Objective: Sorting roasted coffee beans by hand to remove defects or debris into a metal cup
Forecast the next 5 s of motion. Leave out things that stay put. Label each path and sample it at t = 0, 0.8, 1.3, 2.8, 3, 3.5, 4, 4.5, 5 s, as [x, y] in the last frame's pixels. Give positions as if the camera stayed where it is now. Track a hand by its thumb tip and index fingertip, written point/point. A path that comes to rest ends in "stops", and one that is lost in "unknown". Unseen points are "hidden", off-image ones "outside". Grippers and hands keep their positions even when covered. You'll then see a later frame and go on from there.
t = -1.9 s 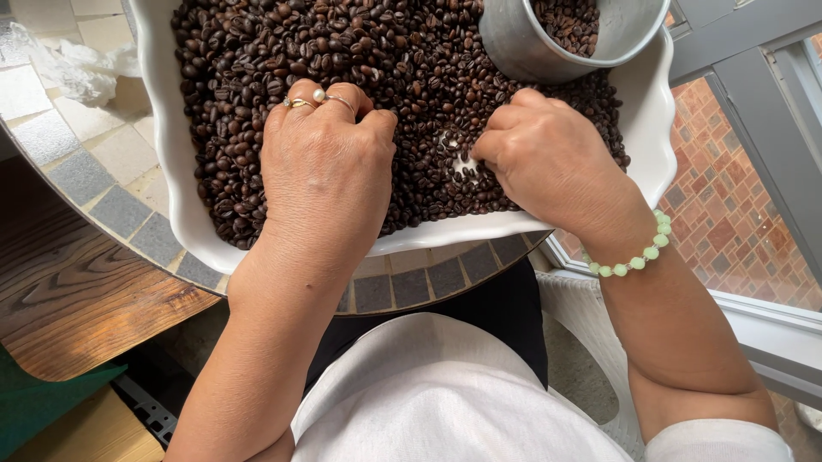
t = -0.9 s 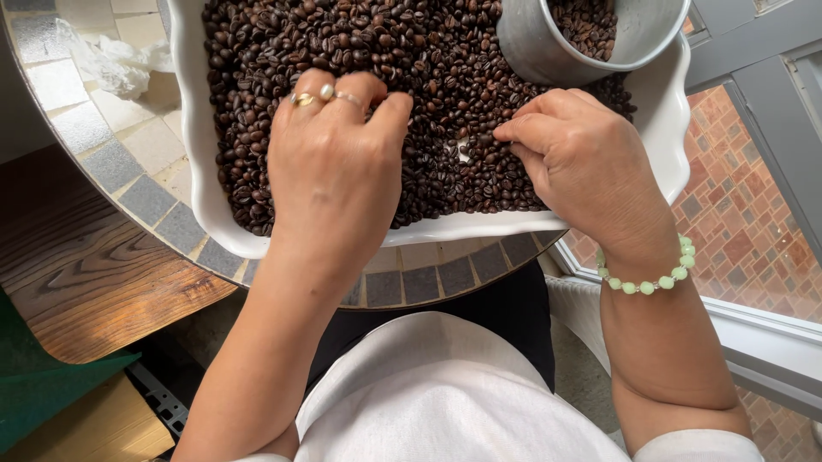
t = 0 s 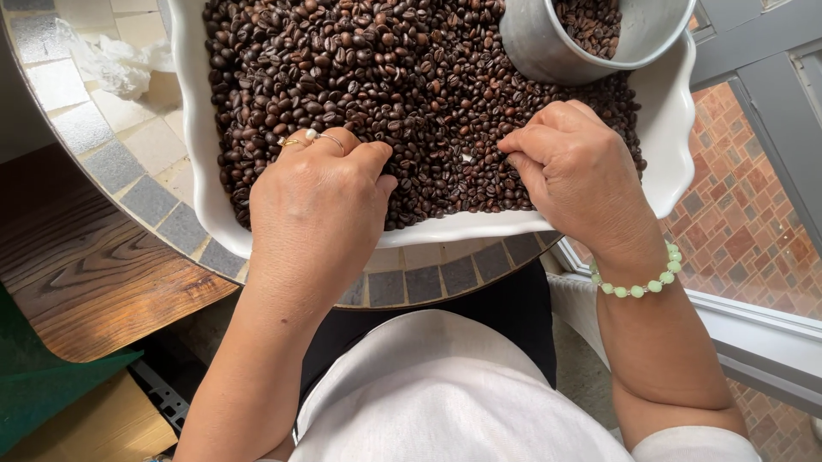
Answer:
pinch of roasted coffee beans: [501, 150] hidden hidden hidden [384, 100] [407, 6] [407, 35] [389, 35] [415, 48]
left hand: [384, 179]/[365, 184] [385, 176]/[368, 180] [381, 171]/[369, 173] [382, 170]/[371, 157] [382, 172]/[369, 161] [381, 171]/[374, 134] [378, 171]/[369, 129] stops
right hand: [512, 143]/[505, 148] [459, 163]/[443, 169] [475, 120]/[446, 120] [395, 99]/[380, 76] [397, 99]/[384, 95] [440, 20]/outside [426, 40]/[404, 31] [398, 37]/[391, 36] [430, 46]/[416, 45]

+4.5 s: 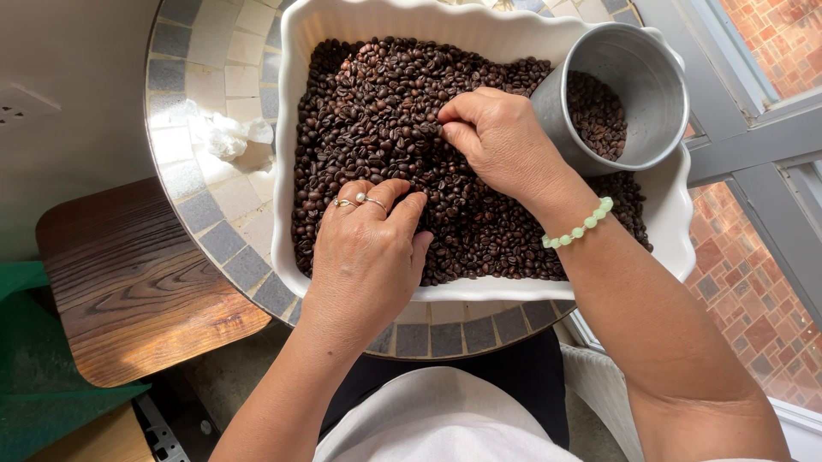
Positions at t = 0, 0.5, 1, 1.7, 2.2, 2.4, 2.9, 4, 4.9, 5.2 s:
pinch of roasted coffee beans: [439, 123] [460, 134] [458, 140] [449, 117] [461, 158] [469, 153] hidden hidden [475, 169] [450, 188]
left hand: [425, 232]/[422, 197] [424, 229]/[421, 195] [423, 229]/[421, 195] [426, 232]/[421, 199] [424, 233]/[420, 197] [424, 232]/[420, 195] [425, 236]/[420, 205] [426, 237]/[420, 212] stops
right hand: [446, 126]/[441, 124] [472, 134]/[460, 132] [466, 135]/[461, 140] [477, 115]/[454, 115] [477, 152]/[460, 156] [477, 155]/[469, 150] [438, 153]/[423, 118] [469, 148]/[434, 120] [491, 174]/[470, 167] [460, 187]/[447, 185]

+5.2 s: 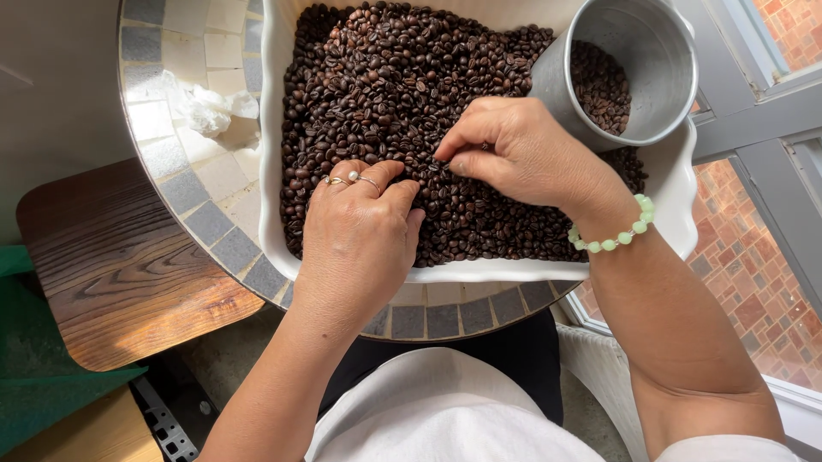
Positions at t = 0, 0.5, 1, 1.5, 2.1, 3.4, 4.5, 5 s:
pinch of roasted coffee beans: [442, 163] [460, 185] [469, 162] [457, 109] [463, 145] hidden hidden hidden
left hand: [417, 209]/[412, 194] [416, 209]/[412, 200] [411, 199]/[402, 212] [415, 206]/[404, 213] [415, 211]/[412, 205] [376, 235]/[348, 183] [392, 227]/[384, 177] [390, 211]/[388, 174]
right hand: [453, 162]/[439, 160] [472, 184]/[455, 182] [471, 160]/[472, 163] [475, 111]/[454, 104] [478, 148]/[457, 139] [458, 213]/[436, 199] [464, 174]/[437, 164] [417, 121]/[391, 106]

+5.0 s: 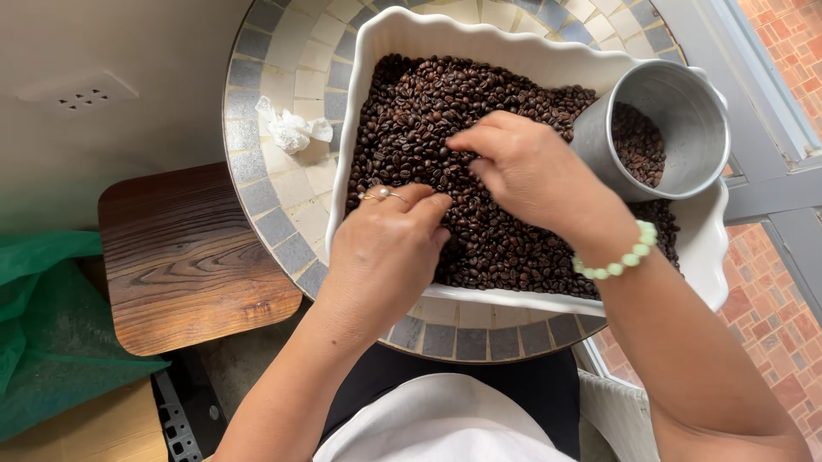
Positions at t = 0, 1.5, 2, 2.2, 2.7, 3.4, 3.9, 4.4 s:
left hand: [441, 234]/[445, 201] [439, 232]/[433, 214] [467, 267]/[423, 282] [477, 291]/[428, 292] [488, 301]/[444, 287] [487, 297]/[444, 279] stops
right hand: [476, 158]/[453, 144] [520, 246]/[499, 213] [581, 255]/[575, 232] [560, 265]/[564, 271] [541, 269]/[541, 269] [495, 111]/[487, 117] [492, 118]/[496, 124] [488, 115]/[495, 130]

